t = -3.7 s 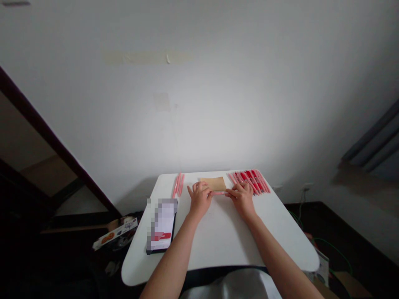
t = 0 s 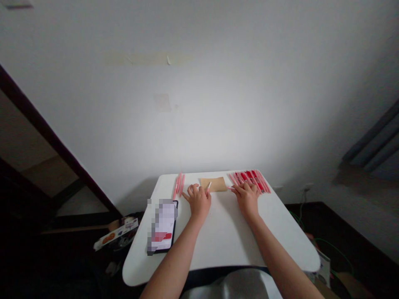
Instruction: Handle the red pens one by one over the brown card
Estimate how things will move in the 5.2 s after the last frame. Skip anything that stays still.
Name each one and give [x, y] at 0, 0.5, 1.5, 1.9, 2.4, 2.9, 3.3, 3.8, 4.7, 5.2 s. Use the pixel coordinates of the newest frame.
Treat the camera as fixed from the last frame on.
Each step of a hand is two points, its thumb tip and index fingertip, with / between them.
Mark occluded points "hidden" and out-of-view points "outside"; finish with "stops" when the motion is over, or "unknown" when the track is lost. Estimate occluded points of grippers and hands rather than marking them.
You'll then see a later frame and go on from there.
translucent red pen barrel: [232, 189] [231, 190] [222, 194] [220, 195] [221, 194] [223, 191] [224, 191] stops
left hand: [207, 191]/[204, 192] [208, 194]/[203, 192] [216, 199]/[216, 195] [217, 198]/[216, 196] [217, 198]/[216, 196] [215, 193]/[214, 194] [215, 195]/[214, 196] [215, 195]/[214, 198] [219, 198]/[219, 197] [220, 198]/[219, 197]
right hand: [233, 189]/[233, 187] [233, 189]/[232, 187] [228, 194]/[223, 191] [227, 195]/[221, 193] [228, 195]/[222, 192] [232, 192]/[227, 190] [232, 191]/[228, 189] [232, 191]/[228, 189] [228, 194]/[224, 193] [228, 194]/[222, 193]

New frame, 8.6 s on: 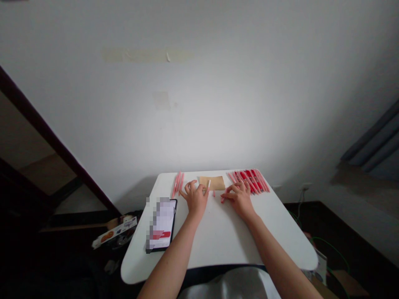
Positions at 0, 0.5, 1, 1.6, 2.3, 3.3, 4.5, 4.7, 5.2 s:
pen refill with white end: [208, 186] [207, 185] [207, 185] [207, 185] [218, 189] [219, 190] [225, 187] stops
right hand: [226, 196]/[221, 196] [227, 195]/[220, 194] [230, 192]/[229, 191] [230, 193]/[230, 195] [228, 191]/[226, 186] [230, 190]/[227, 190] [233, 188]/[231, 188] stops

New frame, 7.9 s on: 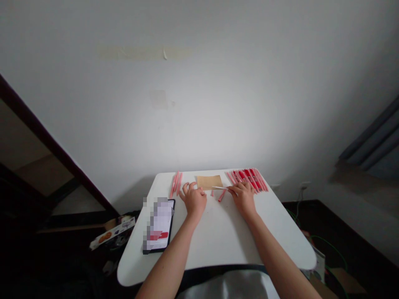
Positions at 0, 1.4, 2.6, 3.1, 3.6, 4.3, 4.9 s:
pen refill with white end: [220, 188] [217, 190] [207, 186] stops
right hand: [229, 189]/[227, 188] [229, 189]/[226, 189] [231, 188]/[228, 182] [231, 189]/[227, 184] [223, 191]/[221, 189] [219, 192]/[213, 192] [216, 195]/[213, 196]

